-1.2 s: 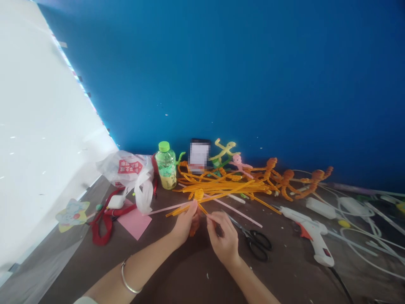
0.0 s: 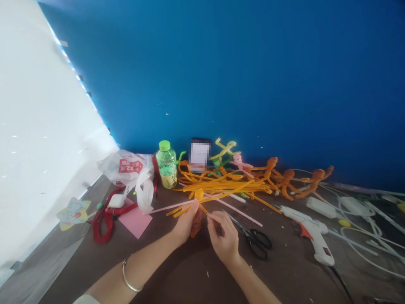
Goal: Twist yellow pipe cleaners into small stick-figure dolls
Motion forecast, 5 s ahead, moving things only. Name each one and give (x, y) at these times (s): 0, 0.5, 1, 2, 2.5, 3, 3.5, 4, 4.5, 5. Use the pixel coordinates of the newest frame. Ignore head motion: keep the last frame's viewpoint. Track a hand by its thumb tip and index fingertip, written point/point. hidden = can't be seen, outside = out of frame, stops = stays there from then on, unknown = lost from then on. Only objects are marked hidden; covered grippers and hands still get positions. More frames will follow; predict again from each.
yellow pipe cleaner doll: (198, 204) (199, 205) (198, 204) (202, 203) (198, 201) (201, 201) (203, 202) (210, 203) (208, 204) (207, 205)
left hand: (195, 199)/(194, 219) (195, 200)/(195, 219) (196, 200)/(195, 220) (203, 204)/(205, 210) (198, 199)/(199, 204) (201, 203)/(199, 193) (200, 207)/(205, 199) (208, 213)/(211, 201) (202, 206)/(199, 198) (205, 212)/(206, 204)
right hand: (211, 219)/(207, 217) (211, 219)/(207, 217) (211, 219)/(207, 217) (217, 211)/(216, 209) (217, 209)/(216, 206) (222, 206)/(221, 204) (226, 205)/(223, 204) (211, 214)/(212, 202) (211, 213)/(210, 208) (210, 214)/(209, 210)

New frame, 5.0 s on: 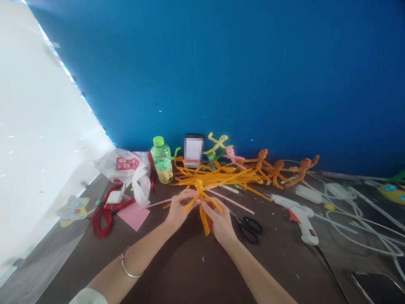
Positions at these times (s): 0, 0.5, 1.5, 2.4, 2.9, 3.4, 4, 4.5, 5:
yellow pipe cleaner doll: (201, 195) (201, 196) (200, 197) (196, 198) (194, 197) (193, 195) stops
left hand: (199, 202)/(200, 194) (198, 199)/(199, 193) (196, 195)/(200, 192) (196, 199)/(199, 196) (195, 197)/(199, 195) (193, 195)/(195, 194) stops
right hand: (204, 203)/(203, 200) (206, 201)/(205, 198) (208, 201)/(206, 200) (206, 203)/(202, 193) (203, 200)/(199, 201) (199, 200)/(196, 201) (200, 201)/(191, 197) (194, 192)/(197, 192) (198, 194)/(195, 192)

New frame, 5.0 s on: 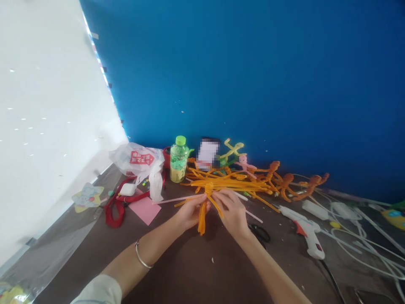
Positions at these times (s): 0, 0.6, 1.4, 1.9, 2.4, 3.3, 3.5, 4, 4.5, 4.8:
right hand: (215, 197)/(211, 194) (215, 196)/(212, 198) (214, 201)/(210, 199) (214, 198)/(207, 197) (212, 195)/(213, 196) (218, 204)/(211, 196) (216, 206)/(211, 196) (213, 197)/(211, 203) (209, 200)/(210, 208) (216, 201)/(210, 199)

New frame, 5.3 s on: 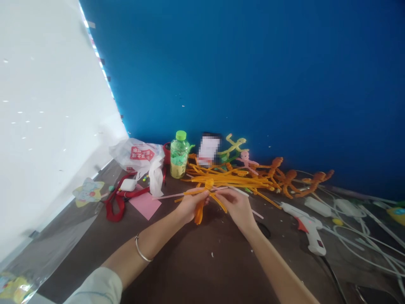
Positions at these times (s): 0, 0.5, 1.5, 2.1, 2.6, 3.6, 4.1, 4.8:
right hand: (217, 194)/(216, 194) (213, 192)/(211, 189) (215, 198)/(208, 197) (214, 194)/(213, 195) (216, 193)/(217, 197) (218, 195)/(213, 191) (215, 192)/(211, 194) (217, 199)/(214, 202)

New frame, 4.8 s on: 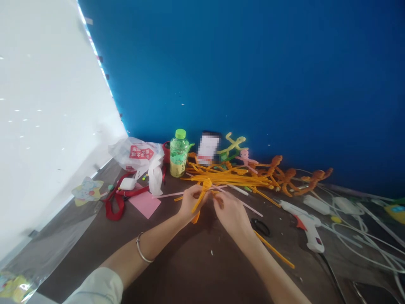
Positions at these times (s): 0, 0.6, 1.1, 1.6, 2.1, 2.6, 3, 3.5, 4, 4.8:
yellow pipe cleaner doll: (205, 192) (206, 194) (213, 203) (207, 197) (204, 194) (200, 188) (207, 193) (207, 194) (207, 194) (214, 202)
bundle of yellow pipe cleaners: (234, 178) (234, 178) (234, 178) (234, 178) (234, 178) (232, 179) (230, 178) (232, 176) (291, 157) (220, 176)
left hand: (211, 193)/(210, 196) (214, 197)/(211, 202) (221, 210)/(217, 210) (214, 199)/(208, 203) (214, 196)/(212, 195) (210, 190)/(205, 191) (216, 197)/(210, 197) (218, 198)/(211, 198) (215, 197)/(210, 198) (221, 211)/(219, 211)
right hand: (217, 198)/(214, 201) (223, 204)/(218, 205) (225, 209)/(226, 211) (222, 206)/(218, 201) (217, 194)/(212, 198) (249, 184)/(244, 179) (255, 185)/(248, 182) (259, 189)/(254, 188) (283, 191)/(276, 194) (230, 188)/(233, 180)

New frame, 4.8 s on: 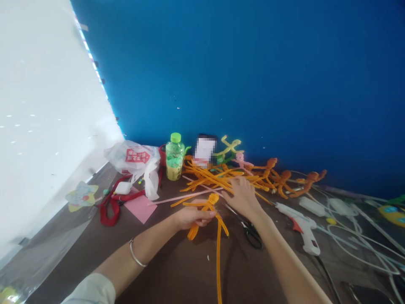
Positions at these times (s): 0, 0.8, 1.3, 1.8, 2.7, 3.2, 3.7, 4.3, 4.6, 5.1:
bundle of yellow pipe cleaners: (215, 179) (215, 168) (218, 166) (302, 171) (374, 214) outside stops
left hand: (216, 215)/(214, 214) (216, 216)/(214, 214) (216, 216)/(213, 215) (215, 215)/(212, 214) (218, 217)/(214, 216) (212, 205)/(207, 210) (215, 206)/(208, 209) (219, 208)/(214, 210) (219, 209)/(217, 210) (218, 210)/(219, 206)
right hand: (226, 191)/(228, 183) (232, 176)/(226, 171) (235, 171)/(227, 165) (276, 179)/(276, 183) unknown

